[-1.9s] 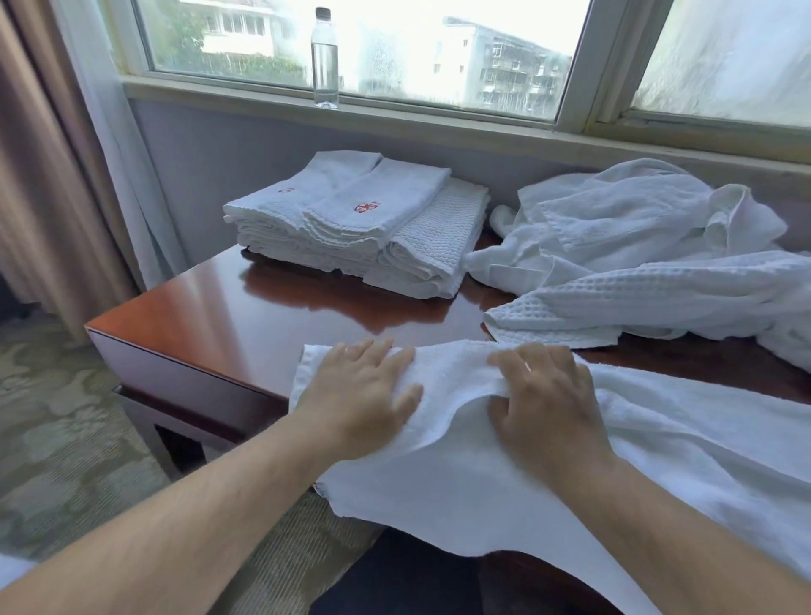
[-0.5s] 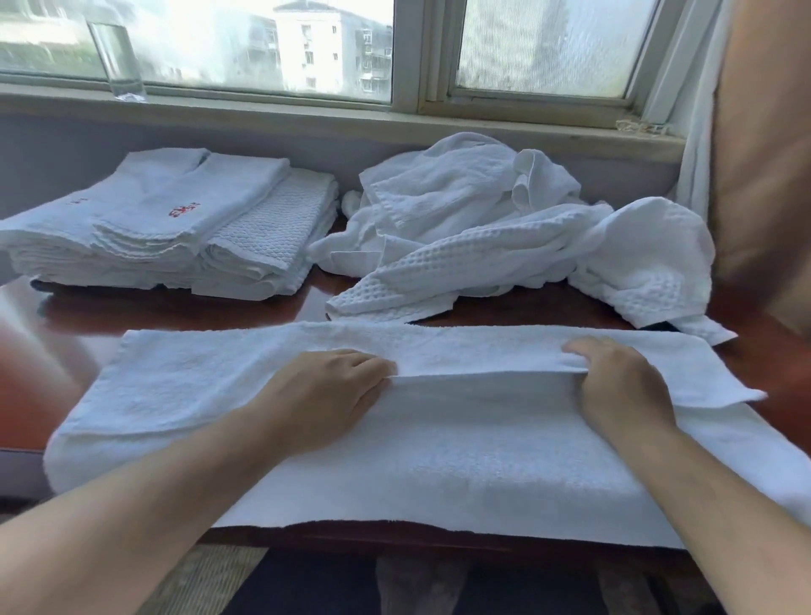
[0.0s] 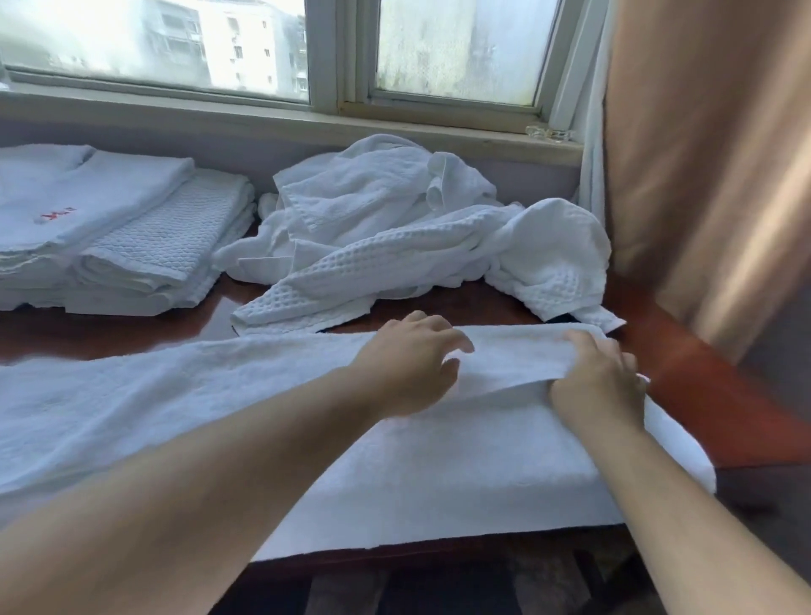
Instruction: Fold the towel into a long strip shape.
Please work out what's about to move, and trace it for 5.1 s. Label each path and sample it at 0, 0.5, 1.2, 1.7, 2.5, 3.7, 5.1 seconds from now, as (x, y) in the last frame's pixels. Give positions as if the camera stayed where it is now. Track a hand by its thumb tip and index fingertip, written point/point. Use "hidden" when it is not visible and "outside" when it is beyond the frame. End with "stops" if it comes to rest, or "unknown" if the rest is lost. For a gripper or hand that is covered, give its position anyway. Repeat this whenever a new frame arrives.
white towel with red logo: (342, 437) (353, 424) (343, 439) (326, 456) (317, 455) (320, 414) (332, 425)
left hand: (460, 357)/(473, 343) (484, 374)/(484, 377) (451, 377)/(475, 356) (418, 399)/(430, 347) (323, 372)/(349, 346) (87, 364)/(114, 339) (508, 499)/(571, 440)
right hand: (574, 378)/(570, 336) (642, 352)/(624, 351) (531, 345)/(528, 335) (540, 350)/(581, 341) (412, 353)/(443, 336) (200, 370)/(218, 378) (650, 462)/(703, 442)

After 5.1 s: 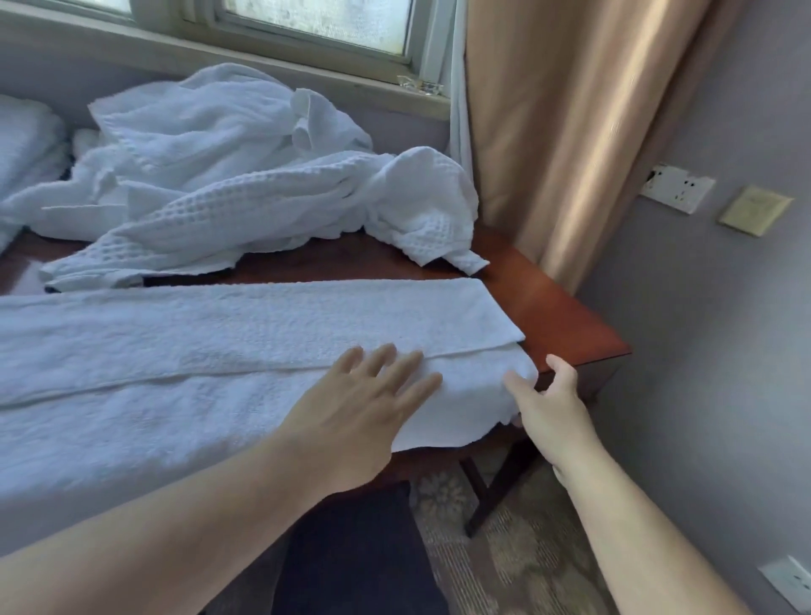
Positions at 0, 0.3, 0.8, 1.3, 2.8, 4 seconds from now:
white towel with red logo: (203, 387) (196, 392) (254, 380) (286, 351) (127, 347) (43, 377)
left hand: (393, 425)/(442, 361) (387, 444)/(438, 372) (406, 295)/(371, 317) (387, 290)/(354, 292) outside outside
right hand: (508, 372)/(547, 351) (508, 365)/(512, 351) (515, 327)/(518, 328) (480, 271)/(499, 298) outside outside

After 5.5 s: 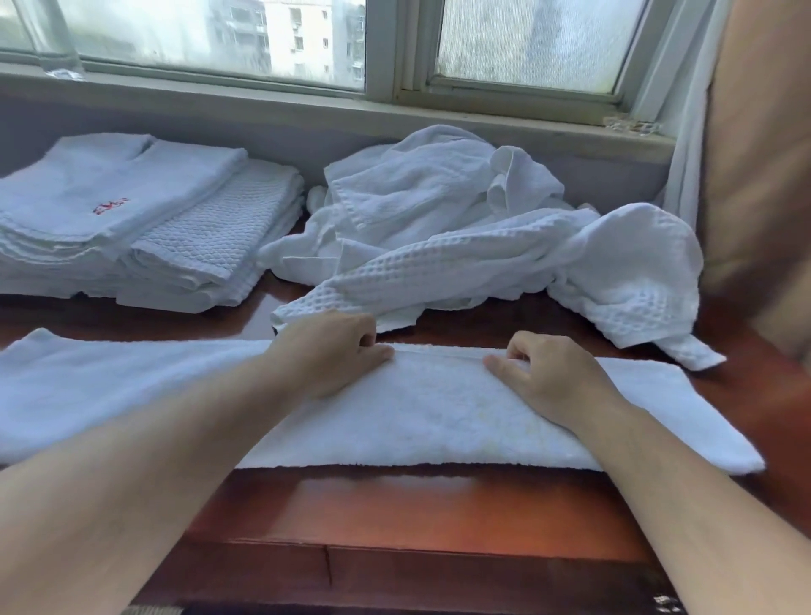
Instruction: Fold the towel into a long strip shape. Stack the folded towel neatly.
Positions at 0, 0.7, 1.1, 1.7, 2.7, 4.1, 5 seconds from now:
white towel with red logo: (374, 406) (434, 405) (404, 384) (387, 395) (300, 387) (186, 401) (117, 391)
left hand: (388, 345)/(359, 348) (548, 343)/(524, 344) (568, 362)/(568, 355) (581, 404)/(586, 396) (239, 276)/(240, 281) (96, 354)/(112, 330) (217, 442)/(245, 354)
right hand: (488, 356)/(515, 374) (627, 350)/(627, 356) (655, 352)/(685, 344) (707, 377)/(694, 382) (268, 271)/(281, 259) (182, 357)/(185, 352) (294, 347)/(308, 303)

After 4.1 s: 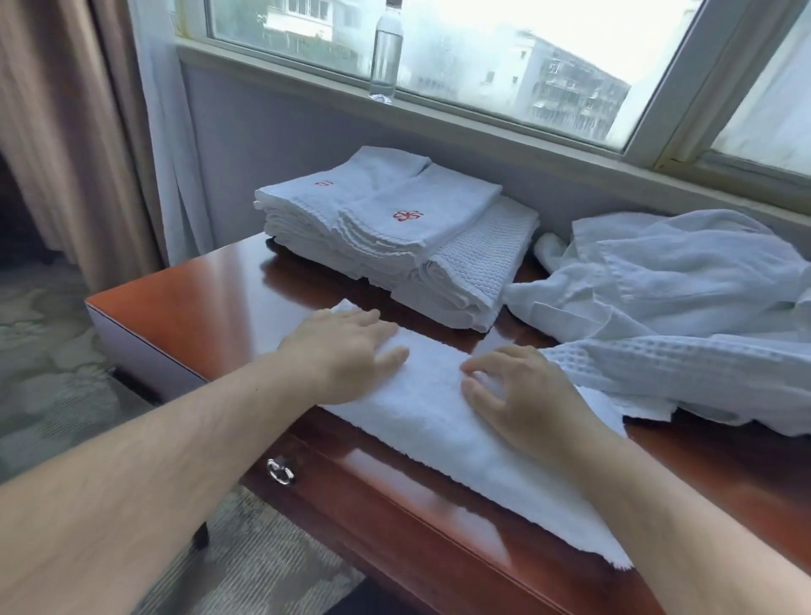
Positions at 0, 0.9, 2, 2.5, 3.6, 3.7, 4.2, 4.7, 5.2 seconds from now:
white towel with red logo: (450, 412) (435, 382) (466, 370) (471, 340) (474, 255) (473, 257) (475, 269) (481, 265) (475, 229)
left hand: (402, 345)/(398, 323) (548, 489)/(542, 401) (460, 257)/(467, 263) (451, 278)/(444, 265) (470, 217)/(482, 204) (478, 219)/(482, 209) (486, 232)/(482, 210) (491, 269)/(477, 222) (544, 298)/(538, 266)
right hand: (466, 375)/(458, 367) (612, 420)/(620, 377) (528, 275)/(523, 274) (517, 258)/(517, 245) (517, 202)/(530, 208) (517, 213)/(549, 206) (486, 194)/(486, 185) (498, 224)/(499, 222) (590, 294)/(579, 289)

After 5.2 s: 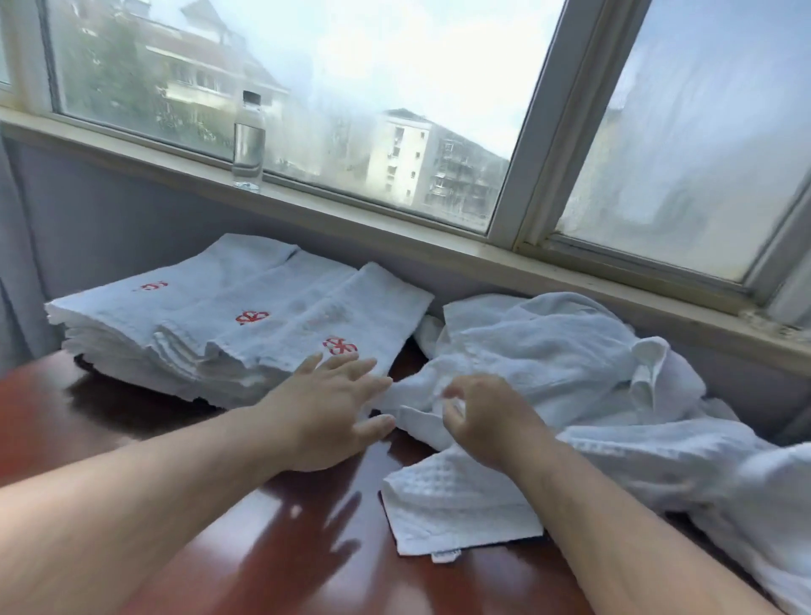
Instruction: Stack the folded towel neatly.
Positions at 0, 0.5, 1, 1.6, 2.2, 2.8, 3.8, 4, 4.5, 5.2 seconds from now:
white waffle-textured towel: (634, 463) (634, 463) (632, 449) (650, 483) (557, 580) (529, 566) (572, 526) (576, 554) (503, 582) outside
left hand: (394, 415)/(394, 371) (552, 490)/(544, 425) (628, 475)/(614, 417) (618, 468)/(603, 455) outside/(486, 584) (523, 538)/(503, 508) (600, 428)/(557, 383) (611, 463)/(602, 413) (419, 468)/(454, 434) outside/(329, 598)
right hand: (449, 397)/(442, 389) (650, 458)/(646, 426) (702, 475)/(716, 462) (757, 553)/(769, 513) (677, 498)/(648, 484) (577, 529)/(579, 496) (662, 395)/(671, 373) (618, 389)/(630, 370) (596, 530)/(651, 567) outside

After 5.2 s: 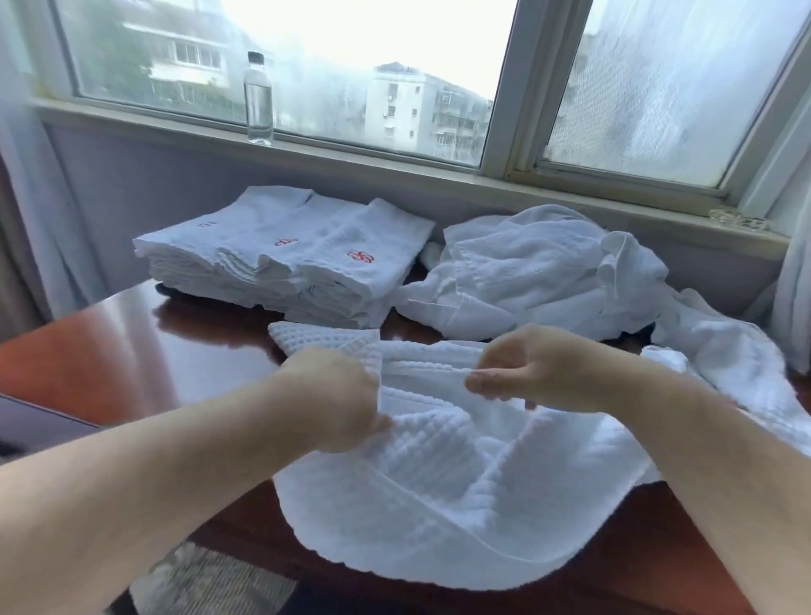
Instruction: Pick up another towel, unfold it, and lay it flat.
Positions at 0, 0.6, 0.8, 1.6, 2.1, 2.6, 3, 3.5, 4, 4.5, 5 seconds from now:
white waffle-textured towel: (463, 463) (427, 456) (425, 459) (485, 492) (475, 504) (496, 480) (495, 476) (520, 473) (512, 495) (514, 500) (515, 508)
left hand: (393, 416)/(373, 398) (274, 400)/(282, 399) (400, 388)/(380, 370) (479, 387)/(485, 376) (541, 436)/(537, 389) (555, 404)/(554, 366) (555, 404)/(554, 364) (536, 378)/(555, 359) (537, 415)/(526, 394) (553, 434)/(539, 423) (539, 445)/(539, 439)
right hand: (457, 387)/(469, 394) (468, 347)/(451, 349) (459, 354)/(447, 349) (629, 458)/(655, 476) (606, 406)/(640, 396) (651, 388)/(688, 389) (676, 384)/(694, 361) outside (790, 487)/(800, 454) (722, 459)/(735, 428) (699, 454)/(746, 449)

